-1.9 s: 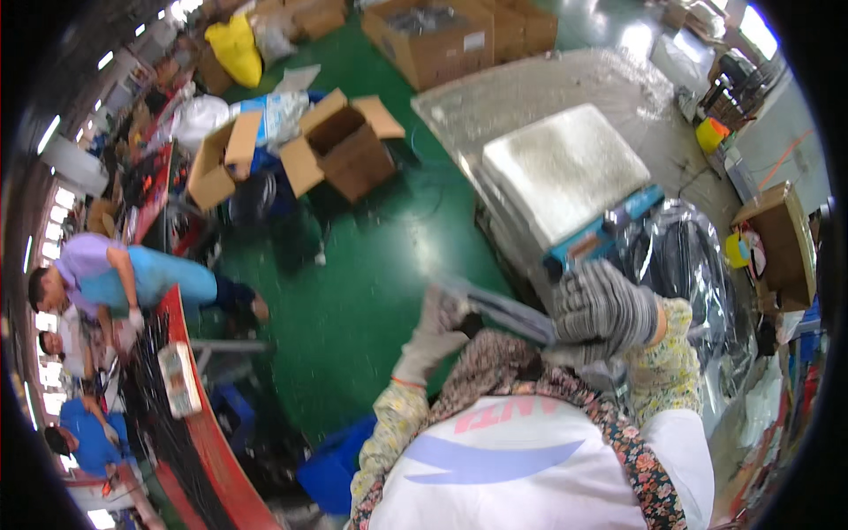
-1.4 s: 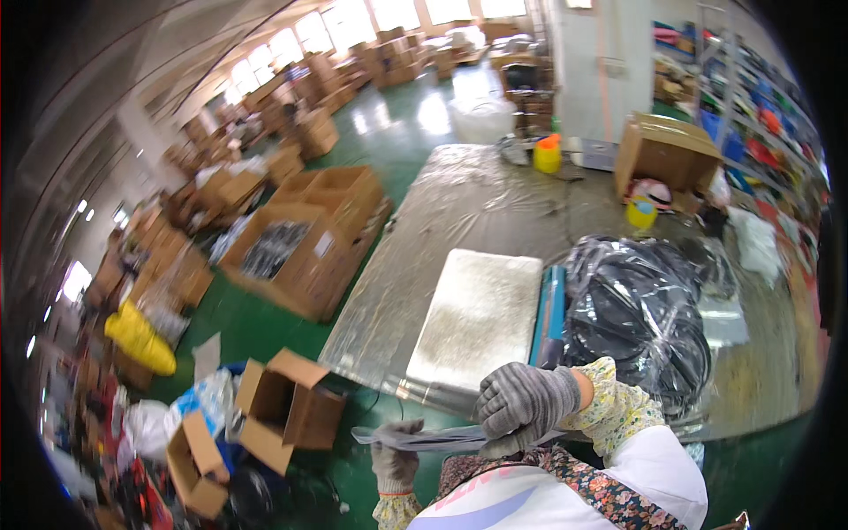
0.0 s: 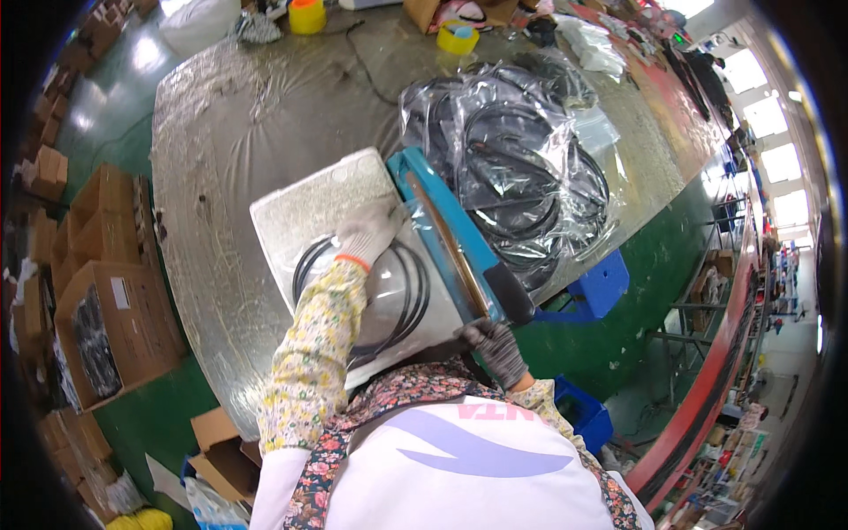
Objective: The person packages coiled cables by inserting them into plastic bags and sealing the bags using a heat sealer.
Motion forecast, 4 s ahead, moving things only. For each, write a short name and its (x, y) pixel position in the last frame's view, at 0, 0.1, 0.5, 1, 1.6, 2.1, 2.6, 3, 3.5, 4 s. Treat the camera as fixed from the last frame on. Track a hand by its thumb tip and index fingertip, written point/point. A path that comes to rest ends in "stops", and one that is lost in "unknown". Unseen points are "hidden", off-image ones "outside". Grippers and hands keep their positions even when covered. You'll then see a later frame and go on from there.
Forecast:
bagged coiled black cable: (364, 298) (375, 294) (382, 290) (388, 291) (394, 292) (392, 285) (413, 276) (437, 253) (396, 279) (382, 280)
blue heat sealer: (457, 238) (457, 238) (457, 238) (457, 238) (457, 238) (451, 237) (431, 230) (435, 225) (446, 226) (438, 228)
left hand: (406, 208)/(396, 209) (422, 210)/(410, 213) (427, 204)/(414, 212) (424, 199)/(411, 205) (429, 194)/(415, 200) (420, 195)/(407, 203) (391, 211)/(382, 195) (439, 214)/(430, 186) (394, 232)/(361, 206) (382, 223)/(341, 202)
right hand: (467, 332)/(462, 333) (483, 325)/(479, 325) (479, 239)/(464, 231) (510, 302)/(502, 296) (516, 297)/(505, 292) (475, 308)/(473, 267) (432, 297)/(435, 262) (434, 301)/(442, 254) (452, 301)/(450, 273) (450, 300)/(454, 257)

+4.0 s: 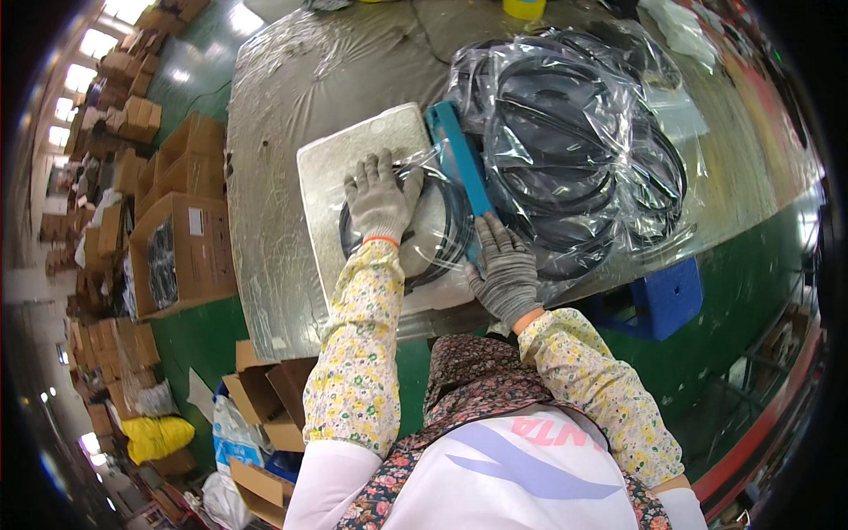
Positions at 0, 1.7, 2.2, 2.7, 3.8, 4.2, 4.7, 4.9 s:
bagged coiled black cable: (404, 228) (351, 252) (279, 260) (274, 259) (258, 261) stops
bagged coiled black cable: (556, 139) (556, 139) (556, 139) (556, 139) (532, 77) (373, 241) (370, 290) (353, 275)
left hand: (418, 174)/(382, 151) (324, 266)/(331, 265) (287, 243)/(265, 227) (305, 258)/(289, 242) (282, 236)/(296, 219) (308, 234)/(323, 201) (253, 247)/(270, 246) (249, 183)/(271, 183)
right hand: (475, 265)/(485, 217) (483, 341)/(482, 324) (481, 351)/(485, 336) (633, 248)/(640, 232) outside (461, 167)/(470, 156) (433, 375)/(454, 358) (429, 368)/(441, 359)

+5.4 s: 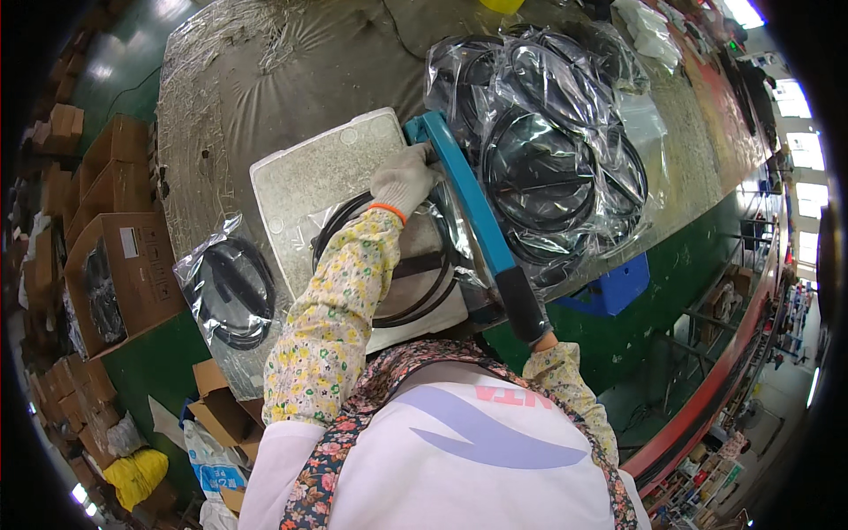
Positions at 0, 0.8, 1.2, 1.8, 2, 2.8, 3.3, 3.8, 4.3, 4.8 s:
bagged coiled black cable: (387, 261) (388, 263) (391, 248) (389, 251) (388, 243) (361, 260) (204, 314) (241, 291) (253, 286) (241, 271)
blue heat sealer: (474, 215) (442, 197) (449, 199) (452, 203) (448, 199) (464, 220) stops
left hand: (444, 167)/(432, 160) (411, 178)/(398, 150) (385, 276)/(373, 239) (377, 254)/(349, 216) (370, 245)/(343, 204) (310, 258)/(292, 247) (229, 308)/(208, 297) (244, 306)/(220, 284) (258, 299)/(233, 278) unknown
right hand: (517, 283)/(512, 268) (469, 287)/(481, 246) (463, 291)/(473, 244) (466, 289)/(477, 245) (464, 285)/(472, 240) (526, 306)/(530, 285) (315, 317)/(297, 290) (268, 294)/(251, 258) (273, 307)/(260, 271) (255, 304)/(248, 270)

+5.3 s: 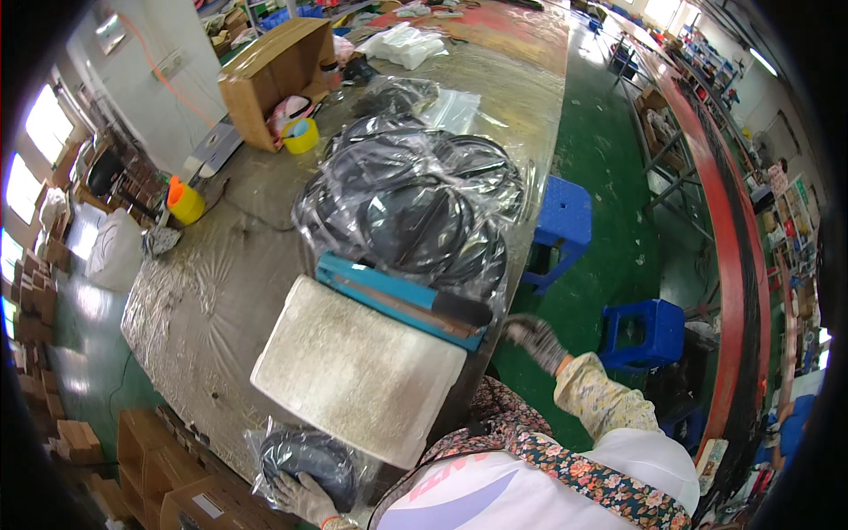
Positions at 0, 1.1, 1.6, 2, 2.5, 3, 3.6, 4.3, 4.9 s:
bagged coiled black cable: (477, 170) (477, 170) (466, 171) (473, 119) (305, 284) (374, 424) (394, 410) (376, 415) (347, 448)
left hand: (303, 476)/(281, 477) (329, 473)/(307, 474) (350, 467)/(330, 471) (362, 469)/(346, 472) (350, 391)/(306, 372) (320, 440)/(314, 432) (327, 453)/(320, 451) (309, 476)/(302, 465) (303, 508)/(292, 495)
right hand: (511, 330)/(503, 323) (515, 155)/(518, 147) (507, 157)/(507, 164) (492, 105)/(486, 111) (424, 61)/(394, 60) (445, 408)/(450, 387) (473, 387)/(463, 385) (462, 371)/(443, 369) (429, 379)/(420, 377)

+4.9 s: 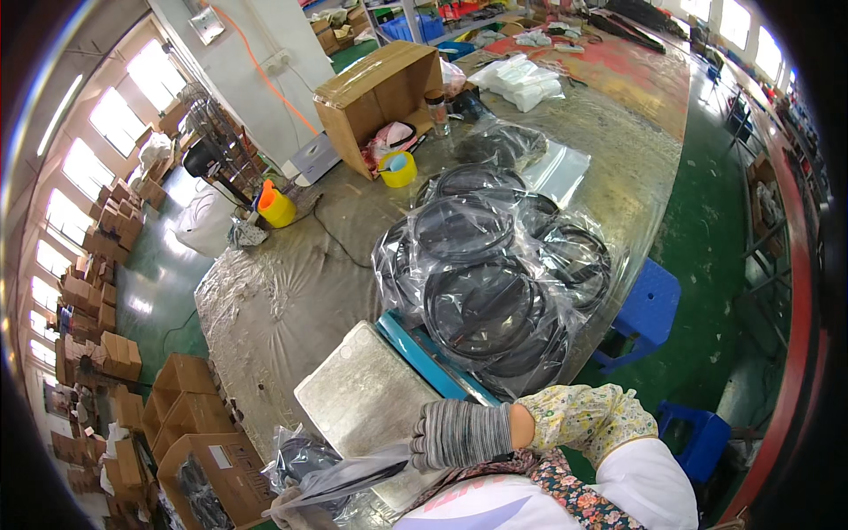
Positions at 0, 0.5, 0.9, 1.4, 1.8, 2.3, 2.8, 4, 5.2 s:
bagged coiled black cable: (351, 477) (359, 465) (421, 421) (417, 422) (409, 429) (406, 426) (406, 426) (418, 415) (318, 479)
blue heat sealer: (431, 364) (431, 364) (431, 364) (430, 361) (436, 371) (430, 361) (423, 357) (440, 375) (441, 378)
left hand: (292, 506)/(290, 492) (301, 413)/(303, 406) (416, 344)/(411, 349) (410, 339)/(403, 336) (404, 359)/(399, 357) (386, 347)/(380, 338) (523, 374)/(511, 353) (397, 386)/(379, 373) (298, 497)/(297, 485)
right hand: (433, 460)/(428, 456) (441, 492)/(440, 482) (514, 404)/(513, 400) (473, 431)/(462, 389) (470, 436)/(467, 408) (480, 431)/(471, 401) (491, 426)/(498, 398) (502, 392)/(497, 375) (348, 455)/(333, 449)

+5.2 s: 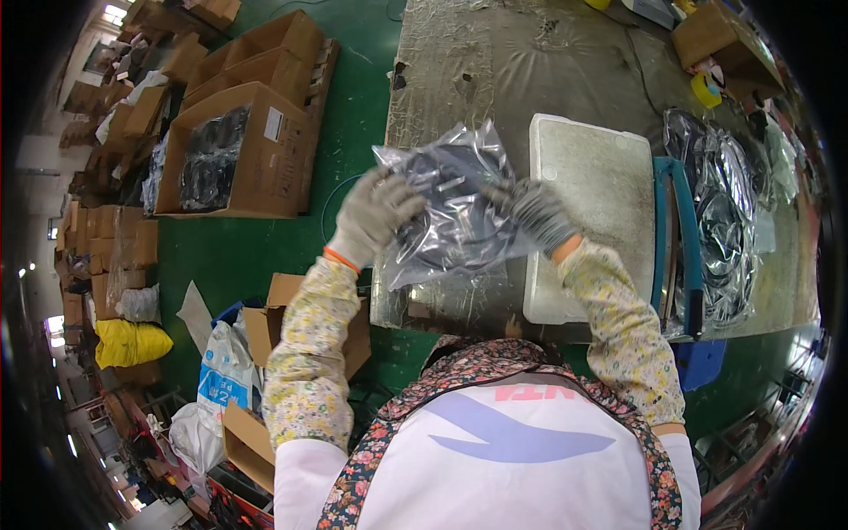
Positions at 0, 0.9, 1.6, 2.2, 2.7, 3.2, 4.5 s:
bagged coiled black cable: (737, 181) (737, 181) (737, 181) (709, 173) (738, 184) (627, 270) (594, 252)
blue heat sealer: (678, 245) (678, 245) (678, 245) (678, 245) (678, 245) (678, 245) (660, 232)
left hand: (406, 212)/(424, 197) (435, 205)/(423, 173) (449, 227)/(433, 197) (526, 264)/(497, 241) (589, 183)/(573, 153) (558, 217)/(564, 208) (651, 190)/(636, 184)
right hand: (511, 214)/(493, 194) (437, 237)/(433, 191) (626, 349)/(618, 339) (727, 241)/(719, 245) (803, 161)/(802, 154) (693, 321)/(709, 314) (651, 298)/(664, 269)

